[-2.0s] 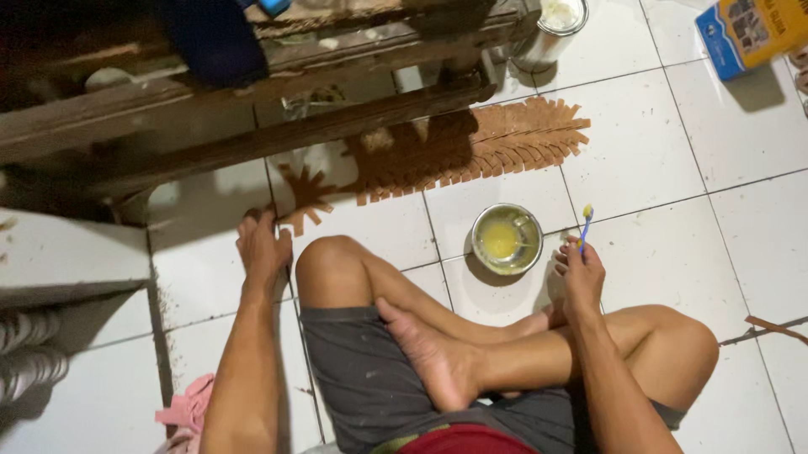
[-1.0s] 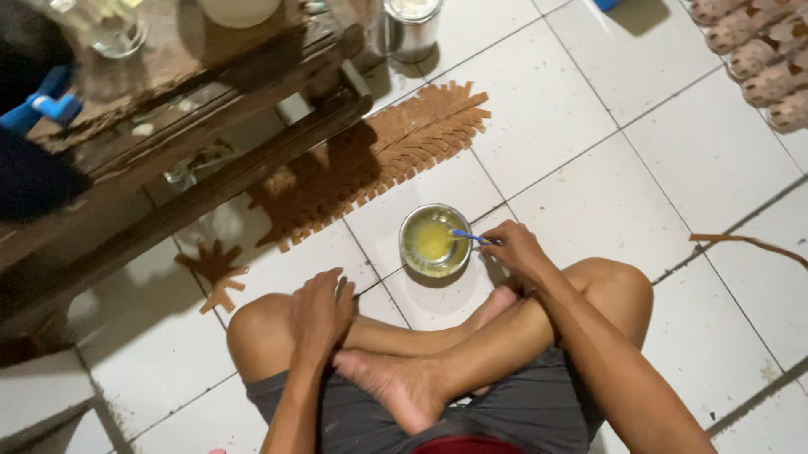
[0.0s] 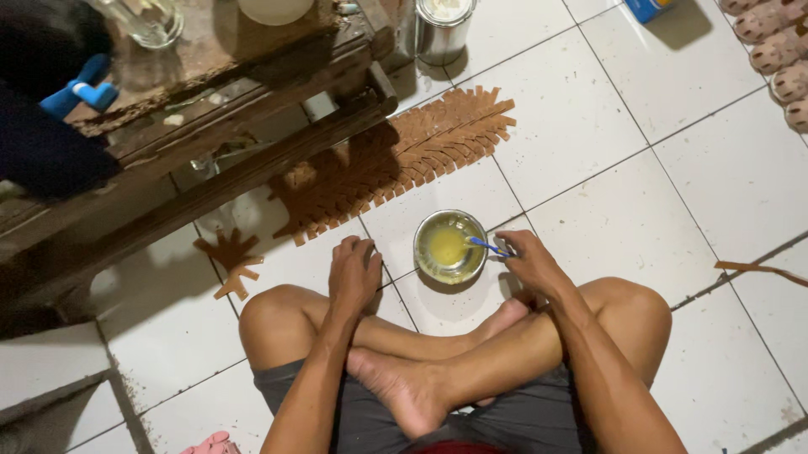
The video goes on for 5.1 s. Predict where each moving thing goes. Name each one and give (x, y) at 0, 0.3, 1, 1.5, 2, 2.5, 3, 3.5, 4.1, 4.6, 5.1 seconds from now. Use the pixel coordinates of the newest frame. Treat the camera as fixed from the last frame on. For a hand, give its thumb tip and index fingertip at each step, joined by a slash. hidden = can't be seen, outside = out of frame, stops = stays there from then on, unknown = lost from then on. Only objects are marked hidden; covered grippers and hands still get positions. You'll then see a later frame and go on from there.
blue toothbrush: (490, 247) (492, 243) (536, 218) (536, 220) (542, 223) (537, 224) (535, 223) (531, 222) (531, 217) (667, 312) (608, 316)
brown star-shaped cutout: (230, 260) (230, 260) (220, 257) (230, 255) (281, 211) (282, 215) (281, 214) (282, 213) (288, 205) hidden hidden
left hand: (378, 257)/(371, 242) (371, 240)/(368, 231) (229, 251)/(232, 260) (214, 245)/(222, 242) (269, 195)/(268, 202) (271, 199)/(271, 203) (270, 199)/(272, 204) (270, 198)/(272, 206) (298, 226)/(296, 215) (432, 267)/(428, 256) (433, 273)/(430, 266)
right hand: (501, 256)/(492, 229) (496, 251)/(495, 240) (533, 233)/(533, 223) (531, 237)/(531, 228) (536, 240)/(536, 231) (532, 242)/(532, 235) (530, 241)/(529, 234) (525, 240)/(526, 231) (527, 234)/(524, 229) (635, 322)/(637, 308) (597, 330)/(600, 312)

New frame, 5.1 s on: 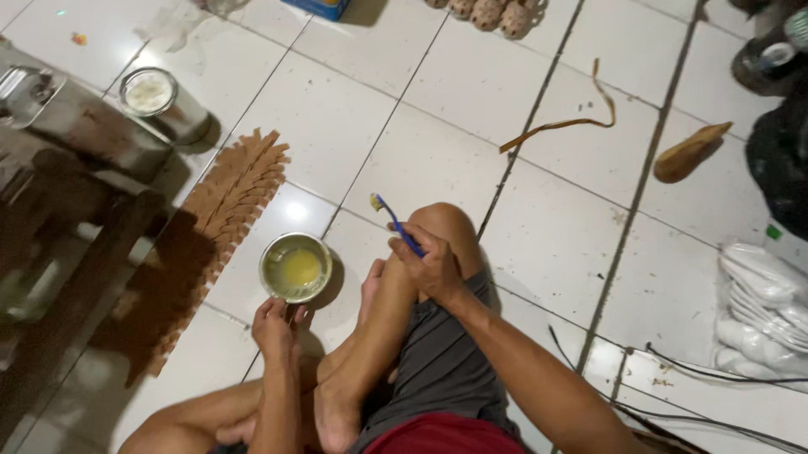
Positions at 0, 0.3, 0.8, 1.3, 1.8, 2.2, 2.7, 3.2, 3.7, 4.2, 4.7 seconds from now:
blue toothbrush: (399, 228) (368, 213) (262, 279) (317, 246) (309, 228) (238, 310) (326, 193) (335, 197) stops
metal glue bowl: (297, 267) (286, 258) (286, 258) (286, 258) (286, 258) (284, 241) (287, 209) stops
tied bundle of pink sandal uppers: outside outside outside outside outside outside (292, 438) (301, 419) outside outside outside
stack of pink sandal uppers: outside outside outside outside outside (228, 403) (256, 361) (265, 349) (254, 316) (270, 305) (246, 354)
brown tie strip: hidden hidden hidden hidden outside (238, 415) (260, 370) (278, 359) (274, 347) (270, 331) (247, 379)
left hand: (279, 292)/(278, 289) (253, 331)/(249, 320) outside outside outside (253, 432)/(250, 434) (267, 398)/(268, 397) (254, 400)/(271, 370) (225, 414)/(214, 356) outside (223, 404)/(234, 372)
right hand: (396, 244)/(395, 230) (368, 234)/(363, 229) (200, 434)/(213, 448) (317, 253)/(317, 246) (310, 236)/(307, 238) (244, 312)/(244, 301) (321, 197)/(320, 197) (303, 199)/(294, 178) (240, 351)/(231, 298) (259, 303)/(236, 297) (247, 364)/(224, 328)

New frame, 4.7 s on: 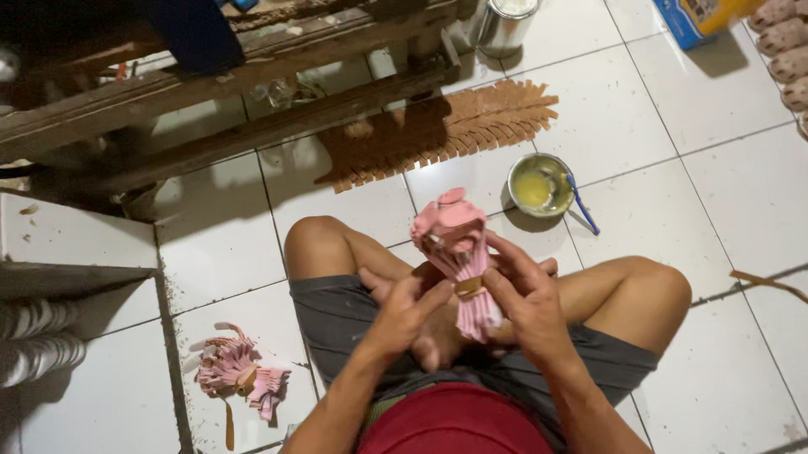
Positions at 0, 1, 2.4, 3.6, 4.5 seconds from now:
stack of pink sandal uppers: (463, 265) (428, 263) (470, 243) (415, 258) (426, 271)
brown tie strip: (470, 286) (435, 282) (477, 258) hidden (435, 285)
left hand: (446, 287)/(457, 271) (413, 268)/(438, 247) (409, 274)/(425, 263) (438, 271)/(441, 253) (403, 255)/(452, 241)
right hand: (484, 278)/(484, 237) (533, 282)/(529, 261) (502, 248)/(474, 239) (494, 290)/(488, 264) (458, 286)/(456, 271)

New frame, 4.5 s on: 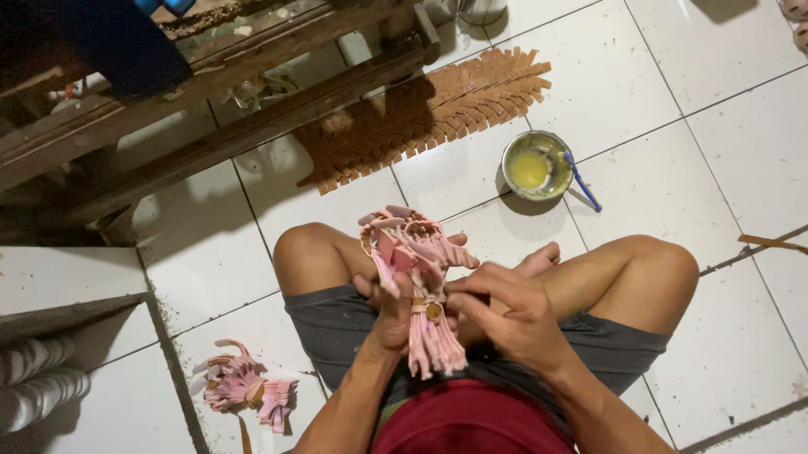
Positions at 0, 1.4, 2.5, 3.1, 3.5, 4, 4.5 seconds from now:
stack of pink sandal uppers: (419, 288) (373, 242) (271, 281) (397, 301) (448, 286) (438, 291) (558, 223)
stack of pink sandal uppers: hidden hidden hidden hidden (400, 310) (404, 314) (370, 288)
brown tie strip: (429, 308) (431, 312) (519, 303) (441, 266) stops
left hand: (393, 274)/(445, 247) (391, 240)/(418, 228) (279, 262)/(292, 255) (408, 293)/(427, 257) (417, 279)/(435, 268) (430, 297)/(443, 275) (394, 280)/(401, 260)
right hand: (454, 304)/(451, 288) (458, 343)/(455, 345) (616, 230)/(607, 233) (428, 316)/(425, 290) (444, 298)/(452, 280) (447, 297)/(455, 281) (549, 247)/(545, 231)

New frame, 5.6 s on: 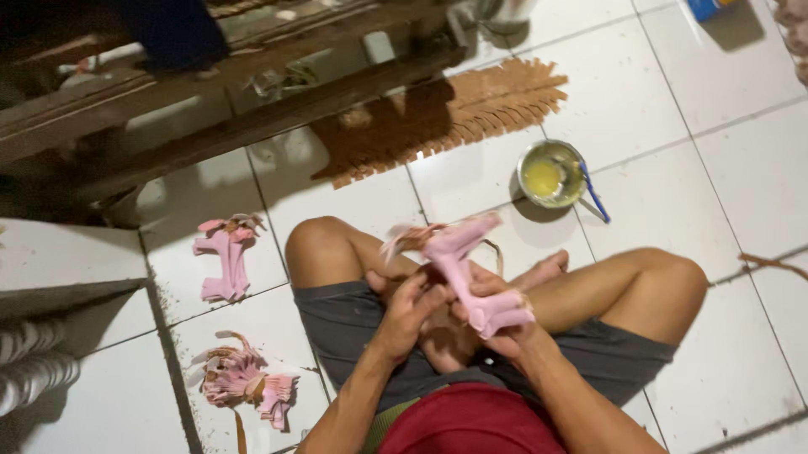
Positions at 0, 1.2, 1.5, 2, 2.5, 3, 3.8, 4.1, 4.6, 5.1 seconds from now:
blue toothbrush: (593, 193) (593, 193) (593, 193) (593, 193) (593, 193) (582, 190) (618, 173) (626, 179) (608, 180) (516, 195)
stack of pink sandal uppers: (462, 271) (382, 303) (419, 283) (447, 254) (470, 230) (489, 210) (439, 216) (438, 211) stops
brown tie strip: (496, 255) (577, 279) (807, 274) (786, 280) (786, 280) hidden hidden hidden hidden hidden
left hand: (440, 286)/(450, 267) (400, 286)/(400, 289) (519, 273)/(517, 269) (552, 272)/(553, 275) (531, 260)/(524, 266) (508, 190)/(511, 193) (441, 213)/(449, 199) (437, 217)/(425, 211) (439, 210)/(428, 206) (441, 206)/(434, 202)
right hand: (475, 283)/(451, 274) (593, 273)/(593, 271) outside (699, 272)/(679, 270) outside (580, 215)/(590, 184) (600, 186)/(593, 181) (607, 191)/(600, 186) (594, 191)/(589, 187) (499, 199)/(488, 197)

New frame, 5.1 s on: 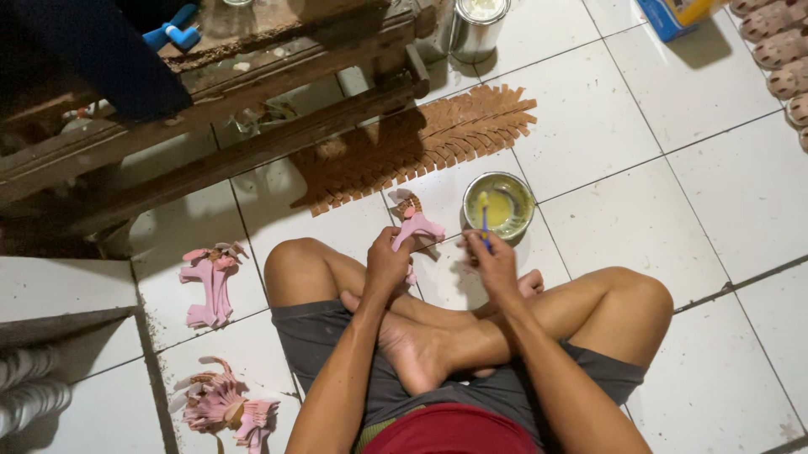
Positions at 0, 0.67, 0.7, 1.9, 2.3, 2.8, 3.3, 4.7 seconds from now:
blue toothbrush: (485, 224) (465, 230) (462, 229) (486, 254) (481, 270) (507, 246) (575, 271) (515, 221)
pink sandal upper: hidden hidden hidden (423, 284) (446, 342) (435, 340) (447, 310) (382, 309)
left hand: (413, 236)/(408, 232) (401, 230)/(401, 237) (399, 229)/(399, 237) (408, 308)/(403, 291) (455, 337)/(457, 332) (438, 311)/(452, 313) (409, 268)/(437, 264) (376, 293)/(378, 263)
right hand: (468, 229)/(459, 227) (449, 225)/(440, 227) (446, 226)/(437, 228) (468, 271)/(460, 252) (454, 285)/(449, 284) (498, 264)/(478, 250) (530, 274)/(524, 272) (521, 232)/(518, 220)

